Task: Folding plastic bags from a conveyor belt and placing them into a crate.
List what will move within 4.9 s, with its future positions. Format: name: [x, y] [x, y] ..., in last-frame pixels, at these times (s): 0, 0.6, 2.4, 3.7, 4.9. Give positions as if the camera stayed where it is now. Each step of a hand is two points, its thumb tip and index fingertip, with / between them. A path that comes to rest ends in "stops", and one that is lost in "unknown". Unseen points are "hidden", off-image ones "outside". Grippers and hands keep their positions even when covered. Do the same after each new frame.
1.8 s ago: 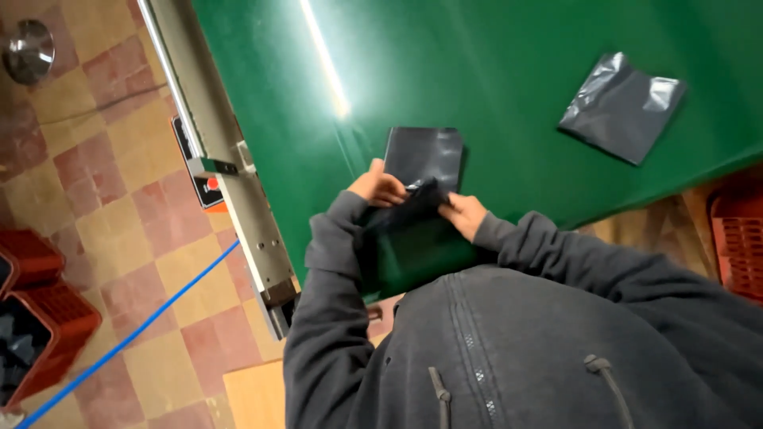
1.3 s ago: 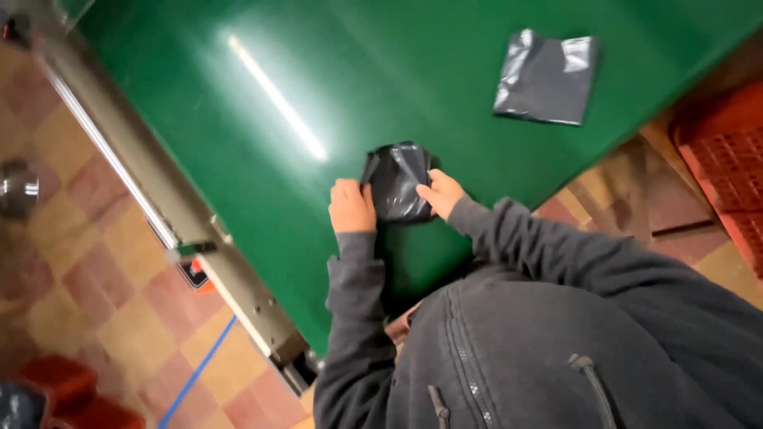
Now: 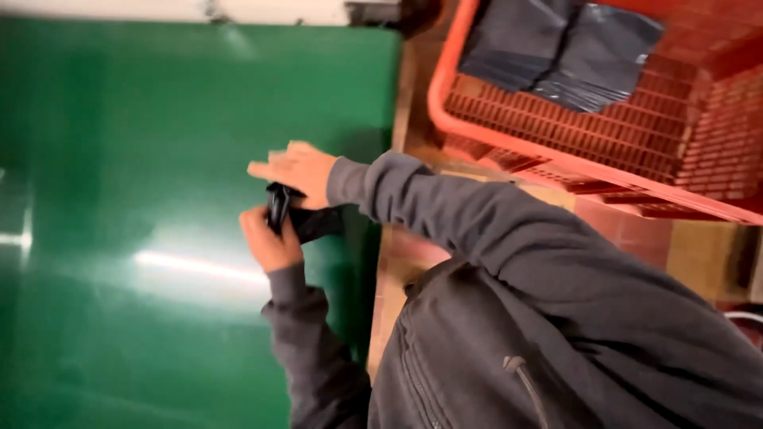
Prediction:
dark gray plastic bag: [288, 214] [659, 51] hidden hidden hidden
dark gray plastic bag: [304, 219] [643, 68] hidden hidden hidden
left hand: [287, 214]/[271, 211] [382, 215]/[367, 201] outside outside outside
right hand: [295, 197]/[250, 164] [694, 44]/[699, 32] [462, 217]/[464, 215] [434, 331]/[453, 331] [397, 277]/[404, 259]

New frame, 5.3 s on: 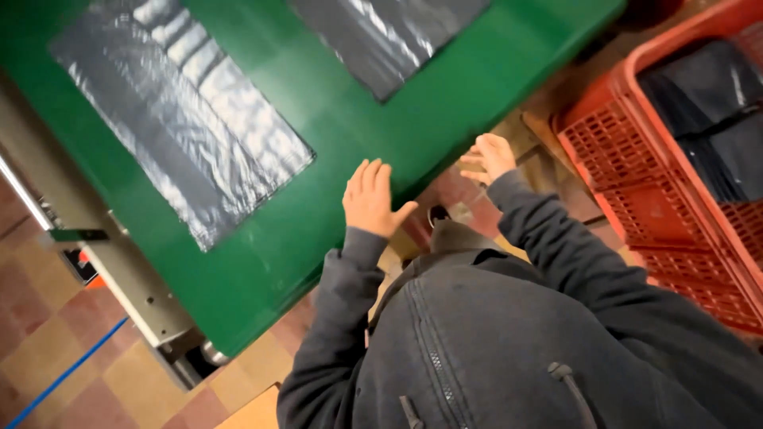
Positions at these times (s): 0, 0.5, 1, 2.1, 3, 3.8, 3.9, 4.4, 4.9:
dark gray plastic bag: [387, 30] [431, 72] [422, 100] [406, 119] [434, 124] [462, 144] [467, 144] [498, 81] [498, 81]
dark gray plastic bag: [181, 117] [181, 117] [181, 117] [181, 117] [181, 117] [181, 117] [181, 117] [181, 117] [302, 253]
left hand: [414, 207]/[387, 168] [454, 158]/[455, 154] [361, 122]/[365, 124] [325, 122]/[367, 103] [413, 182]/[406, 185] [423, 140]/[408, 150] [428, 137]/[411, 147] [323, 274]/[325, 283] [313, 326]/[325, 324]
right hand: [482, 136]/[488, 135] [502, 187]/[501, 143] [489, 86]/[497, 64] [406, 44]/[400, 41] [459, 146]/[439, 131] [480, 161]/[477, 153] [482, 161]/[481, 153] [495, 209]/[496, 206] [421, 240]/[430, 248]

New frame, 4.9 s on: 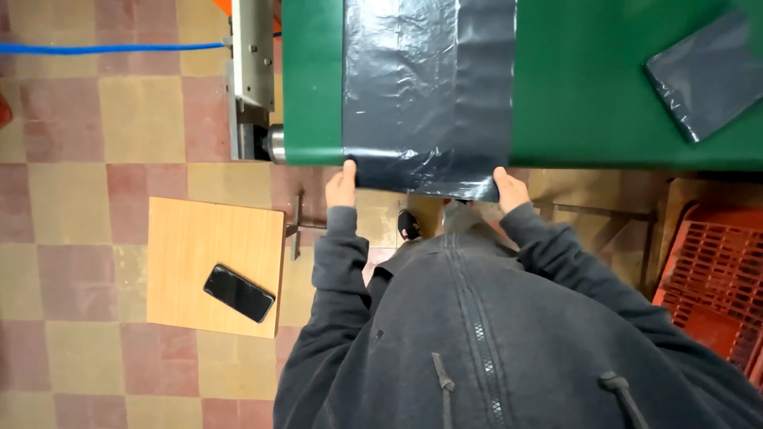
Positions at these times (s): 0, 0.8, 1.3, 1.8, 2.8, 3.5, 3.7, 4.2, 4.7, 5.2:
dark gray plastic bag: [709, 75] [709, 75] [709, 75] [709, 75] [709, 75] [709, 75] [709, 75] [709, 75] [709, 75] [613, 14]
dark gray plastic bag: [427, 77] [434, 93] [442, 84] outside outside outside outside [434, 24] outside outside
left hand: [353, 165]/[358, 174] [364, 176]/[365, 165] [366, 179]/[366, 172] outside outside [367, 63]/[363, 58] [398, 28]/[394, 43] [406, 11]/[390, 6] outside outside
right hand: [495, 168]/[492, 183] [501, 179]/[501, 166] [510, 178]/[513, 164] outside outside [393, 55]/[380, 27] [412, 84]/[395, 70] [449, 70]/[450, 73] [661, 7]/[687, 8] [659, 9]/[683, 9]

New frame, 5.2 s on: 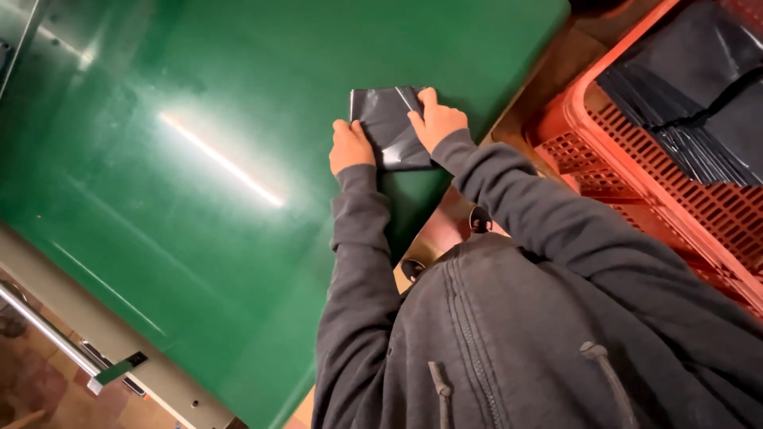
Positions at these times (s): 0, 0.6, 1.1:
dark gray plastic bag: [395, 129] [442, 152] outside
dark gray plastic bag: [391, 127] [433, 147] outside
left hand: [357, 122]/[349, 132] [435, 148]/[422, 134] [548, 169]/[554, 152]
right hand: [412, 114]/[424, 99] [446, 133]/[430, 105] outside

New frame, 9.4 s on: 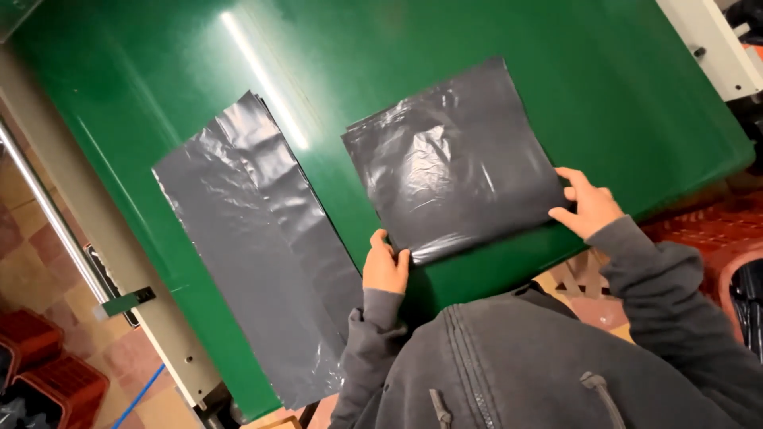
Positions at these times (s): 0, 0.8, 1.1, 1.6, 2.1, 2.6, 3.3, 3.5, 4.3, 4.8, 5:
dark gray plastic bag: [453, 161] [446, 201] [465, 261] [484, 293] [513, 267] [506, 290] [503, 349] stops
dark gray plastic bag: [260, 248] [260, 248] [260, 248] [260, 248] [260, 248] [260, 248] [318, 263] [322, 279] [308, 288] [272, 292] [281, 262]
left hand: [404, 254]/[382, 233] [425, 202]/[436, 181] [353, 212]/[393, 209] [433, 293]/[425, 292] [468, 241]/[456, 243] [478, 248]/[460, 237] [286, 428]/outside [288, 419]/[298, 421] outside/[298, 425] [227, 426]/[214, 423] [180, 304]/[166, 302]
right hand: [558, 216]/[562, 172] [475, 126]/[473, 108] [543, 234]/[533, 233] [495, 292]/[480, 268] [534, 266]/[534, 262] [475, 269]/[475, 240] [460, 380]/[465, 375] [427, 361]/[428, 363] [397, 362]/[404, 340] [365, 342]/[347, 327] [282, 237]/[286, 231]

